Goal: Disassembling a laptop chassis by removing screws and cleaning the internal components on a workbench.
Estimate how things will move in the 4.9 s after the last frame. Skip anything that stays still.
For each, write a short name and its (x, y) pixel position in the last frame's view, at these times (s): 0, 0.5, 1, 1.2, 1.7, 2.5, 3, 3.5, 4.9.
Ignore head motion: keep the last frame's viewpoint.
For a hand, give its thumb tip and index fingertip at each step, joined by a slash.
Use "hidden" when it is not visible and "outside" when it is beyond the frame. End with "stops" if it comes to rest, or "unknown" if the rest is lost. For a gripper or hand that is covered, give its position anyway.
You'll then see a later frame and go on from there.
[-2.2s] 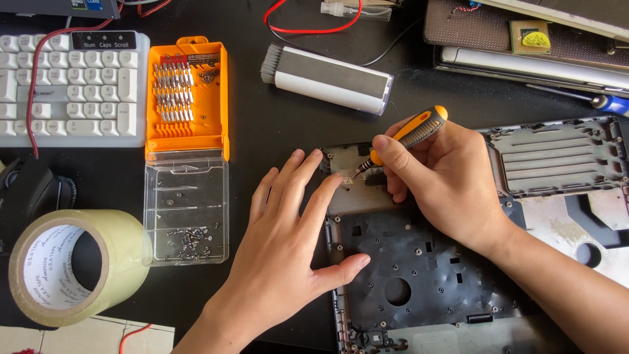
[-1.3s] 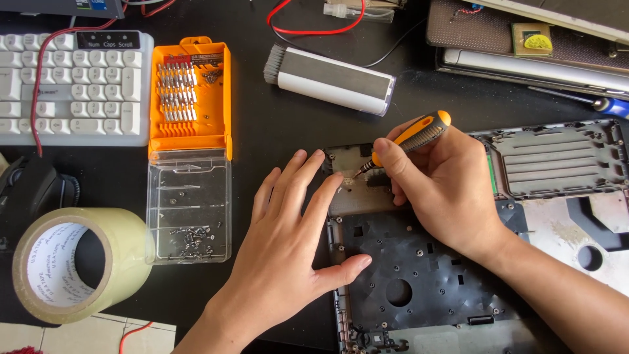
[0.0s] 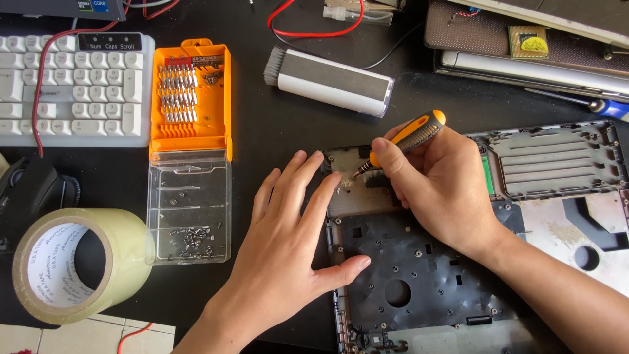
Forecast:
orange and black screwdriver: (404, 140) (402, 140) (399, 143) (403, 140) (403, 140) (407, 142) (410, 142) (402, 143) (441, 124)
left hand: (368, 257)/(338, 177) (367, 258)/(337, 176) (368, 257)/(337, 177) (367, 259)/(337, 177) (368, 258)/(338, 178) (367, 257)/(337, 177) (366, 257)/(338, 176) (368, 257)/(337, 177) (346, 171)/(343, 208)
right hand: (380, 142)/(383, 157) (378, 144)/(380, 153) (376, 145)/(378, 159) (380, 143)/(382, 153) (380, 144)/(382, 156) (385, 143)/(385, 157) (385, 141)/(386, 156) (376, 147)/(380, 155) (423, 115)/(416, 141)

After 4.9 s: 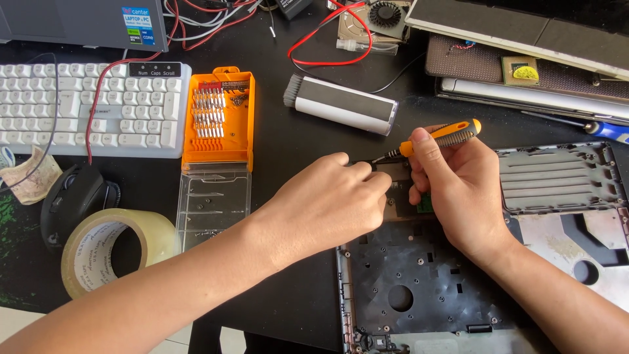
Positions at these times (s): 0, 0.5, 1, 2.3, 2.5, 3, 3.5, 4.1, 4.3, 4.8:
left hand: (349, 180)/(346, 214) (361, 183)/(348, 207) (356, 179)/(347, 202) (324, 200)/(319, 213) (327, 194)/(328, 213) (337, 180)/(334, 205) (353, 172)/(342, 198) (344, 176)/(333, 203) (340, 181)/(333, 202) (343, 180)/(338, 200)

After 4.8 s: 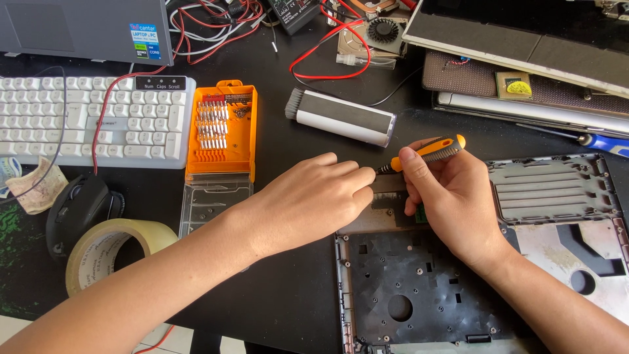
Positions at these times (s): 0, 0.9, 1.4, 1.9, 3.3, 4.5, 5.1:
orange and black screwdriver: (421, 154) (421, 155) (421, 155) (323, 163) (300, 159) (301, 158) (306, 161)
left hand: (343, 191)/(338, 211) (365, 196)/(356, 198) (374, 190)/(382, 146) (328, 186)/(312, 204) (306, 173)/(285, 192) (306, 175)/(293, 190) (312, 177)/(298, 190)
right hand: (404, 150)/(402, 166) (403, 149)/(405, 174) (405, 151)/(410, 182) (350, 188)/(348, 180) (356, 205)/(356, 211) (402, 169)/(407, 194) (346, 198)/(344, 197)

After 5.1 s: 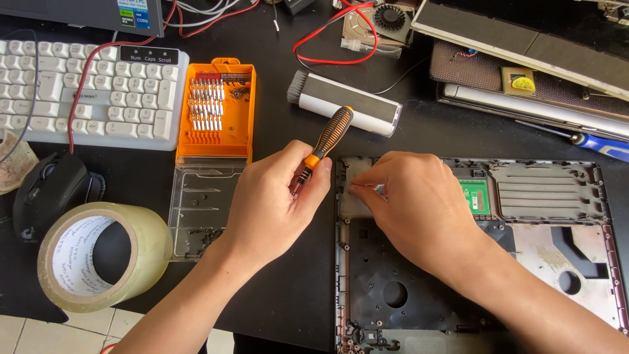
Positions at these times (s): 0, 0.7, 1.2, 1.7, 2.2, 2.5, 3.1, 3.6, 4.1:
orange and black screwdriver: (321, 148) (318, 149) (320, 149) (323, 147) (334, 148) (388, 185) (430, 178) (429, 184) (433, 183)
left hand: (327, 165)/(311, 178) (323, 164)/(307, 178) (325, 165)/(309, 179) (328, 164)/(312, 177) (333, 171)/(331, 167) (369, 211)/(364, 195) (375, 213)/(363, 154) (369, 204)/(362, 159) (369, 205)/(362, 162)
right hand: (356, 189)/(353, 188) (362, 187)/(373, 194) (414, 163)/(416, 183) unknown

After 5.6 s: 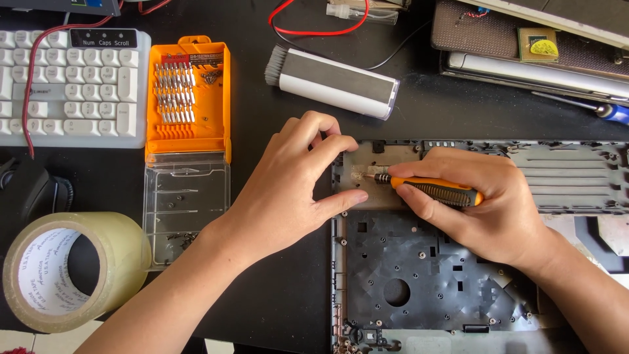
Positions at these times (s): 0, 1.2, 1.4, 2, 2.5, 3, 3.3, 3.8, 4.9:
orange and black screwdriver: (426, 187) (428, 191) (423, 197) (421, 202) (425, 201) (424, 203) (416, 199) (420, 201) (422, 198)
right hand: (400, 192)/(390, 176) (404, 192)/(393, 180) (400, 199)/(390, 180) (401, 205)/(391, 182) (403, 204)/(394, 185) (404, 204)/(396, 185) (399, 206)/(388, 181) (401, 204)/(392, 182) (403, 201)/(392, 181)

